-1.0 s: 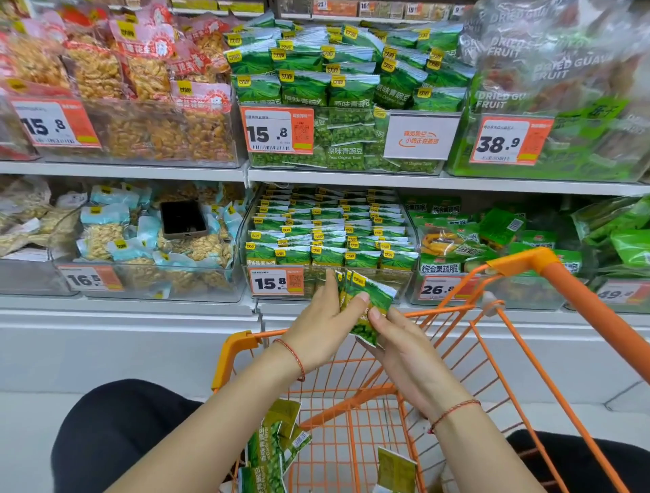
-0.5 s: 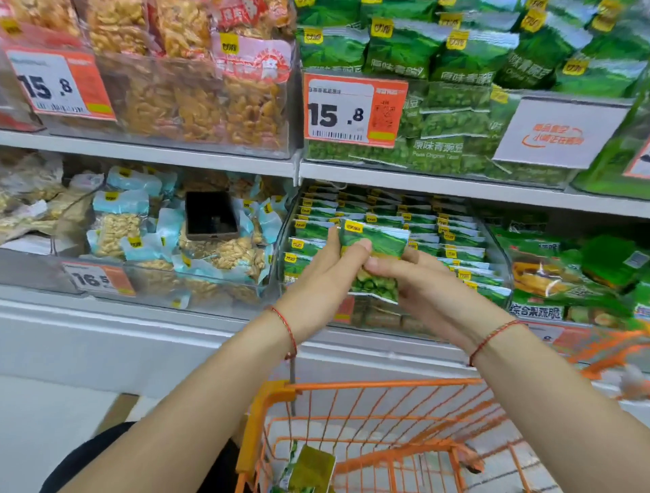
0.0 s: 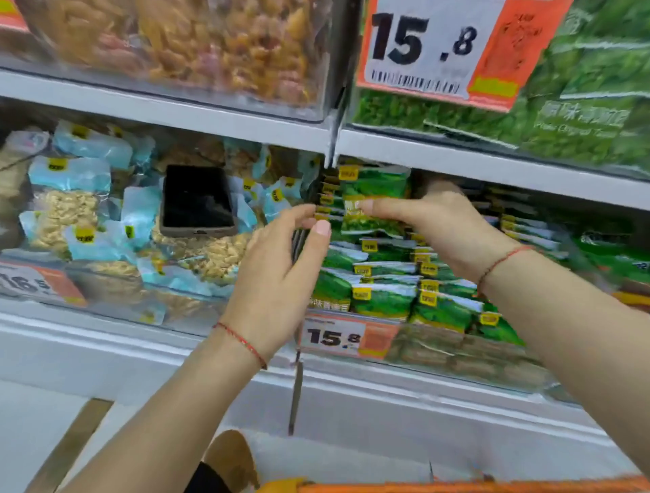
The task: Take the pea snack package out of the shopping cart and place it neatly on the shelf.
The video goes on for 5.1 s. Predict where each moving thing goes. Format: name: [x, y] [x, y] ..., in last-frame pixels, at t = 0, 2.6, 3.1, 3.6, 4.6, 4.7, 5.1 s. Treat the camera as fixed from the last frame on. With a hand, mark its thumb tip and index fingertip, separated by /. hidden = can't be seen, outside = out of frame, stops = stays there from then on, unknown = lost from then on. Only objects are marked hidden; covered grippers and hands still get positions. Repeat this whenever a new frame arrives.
stack of green pea packets: [372, 198] [335, 193] stops

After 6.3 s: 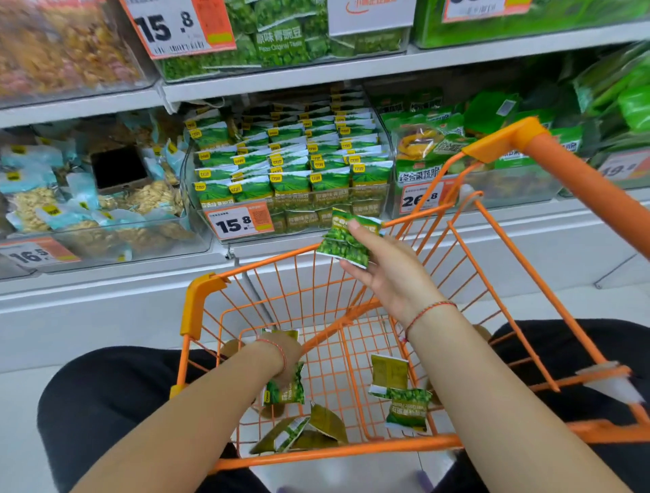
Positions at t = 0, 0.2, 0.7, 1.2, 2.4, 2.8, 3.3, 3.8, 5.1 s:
green pea snack packet: [348, 239] [355, 234] [360, 234] [351, 244] hidden hidden hidden hidden [197, 137]
green pea snack packet: [284, 386] [313, 367] [298, 257] [316, 250] [208, 180] [197, 137] [192, 144] [191, 149] [187, 158]
left hand: [281, 383]/[286, 359] [320, 370]/[303, 360] [304, 267]/[301, 244] [312, 234]/[297, 211] [199, 163]/[214, 167] [138, 167]/[153, 162] [165, 170]/[172, 161] [174, 175]/[176, 160] [169, 180]/[168, 164]
right hand: [349, 223]/[346, 227] [350, 227]/[368, 217] [357, 229]/[378, 218] [337, 235]/[337, 235] [213, 192]/[222, 194] [212, 142]/[228, 114] [204, 151]/[224, 120] [210, 163]/[202, 131] [215, 152]/[212, 145]

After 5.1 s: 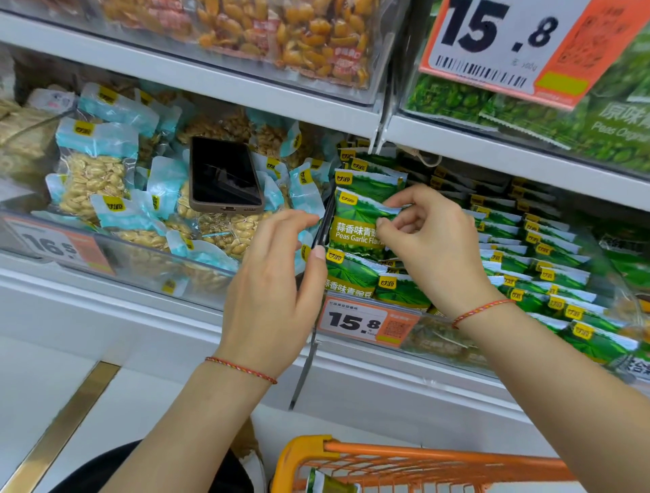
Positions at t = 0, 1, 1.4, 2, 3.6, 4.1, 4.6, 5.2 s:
green pea snack packet: [361, 224] [368, 231] [376, 224] [368, 222] [378, 231] stops
left hand: [317, 244]/[319, 215] [357, 243]/[338, 182] [355, 222]/[339, 174] [360, 221]/[323, 178] unknown
right hand: [378, 215]/[382, 205] [394, 188]/[397, 182] [407, 168]/[399, 172] [385, 194]/[399, 191] outside outside outside outside

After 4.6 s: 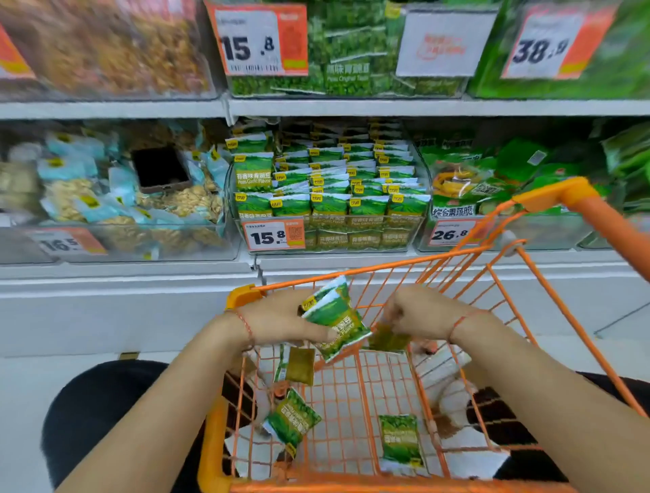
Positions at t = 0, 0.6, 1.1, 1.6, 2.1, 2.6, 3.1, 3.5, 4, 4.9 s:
green pea snack packet: [336, 321] [342, 297] [333, 289] [355, 291] [352, 297] [355, 327] [339, 299] [360, 302] [331, 228] [303, 139]
green pea snack packet: [388, 338] [392, 281] [359, 304] [402, 284] [438, 267] [378, 295] [380, 306] [382, 307] hidden hidden
left hand: [339, 330]/[340, 306] [359, 297]/[338, 292] [358, 301]/[364, 306] [353, 304]/[355, 282] [344, 290]/[330, 281] [349, 298]/[352, 287] [337, 282]/[334, 270] [346, 272]/[363, 283] [316, 199]/[324, 213] [224, 171]/[229, 160]
right hand: [392, 323]/[385, 326] [402, 287]/[389, 294] [358, 338]/[356, 346] [357, 315]/[360, 300] [440, 271]/[443, 264] [394, 281]/[377, 286] [378, 300]/[371, 296] [377, 300]/[366, 304] [316, 226]/[326, 227] [296, 130]/[316, 119]

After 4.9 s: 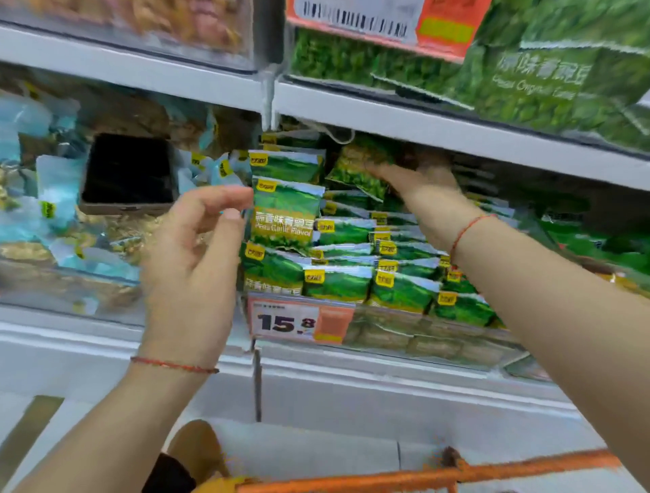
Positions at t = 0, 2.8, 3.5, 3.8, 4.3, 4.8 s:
green pea snack packet: [363, 168] [350, 172] stops
left hand: [236, 209]/[251, 195] outside outside outside outside/[421, 484] outside
right hand: [364, 156]/[392, 144] outside outside outside outside/[588, 487] outside

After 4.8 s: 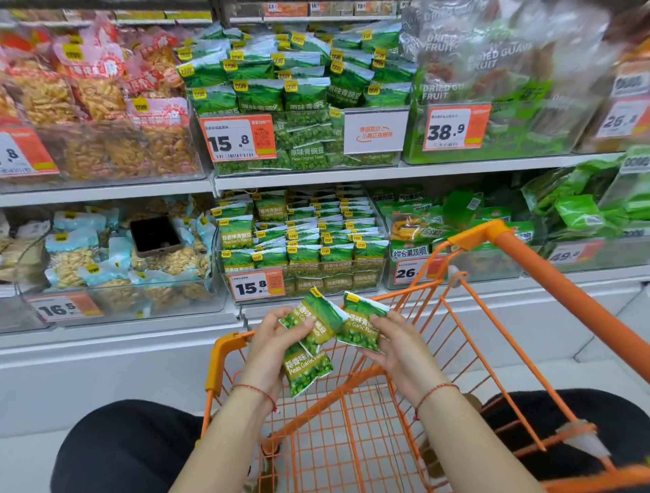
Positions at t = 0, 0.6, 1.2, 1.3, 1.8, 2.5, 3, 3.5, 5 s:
green pea snack packet: [306, 367] [330, 346] [321, 335] [321, 331] [338, 331] [296, 256] [277, 214] [273, 215] [270, 223]
green pea snack packet: [316, 318] [373, 320] [353, 339] [353, 331] hidden hidden hidden hidden hidden
green pea snack packet: [362, 321] [392, 309] [361, 327] [360, 320] [360, 321] hidden hidden hidden hidden
left hand: [318, 325]/[306, 311] [330, 339]/[327, 312] [324, 322]/[308, 294] [322, 318]/[306, 294] [334, 318]/[336, 317] [266, 234]/[264, 218] [219, 232]/[217, 223] [226, 229]/[223, 222] [235, 246]/[230, 227]
right hand: [366, 316]/[362, 313] [381, 308]/[381, 305] [345, 330]/[342, 324] [352, 331]/[343, 321] [350, 328]/[345, 311] [277, 254]/[293, 241] [258, 209]/[286, 193] [265, 217]/[287, 194] [274, 227]/[275, 199]

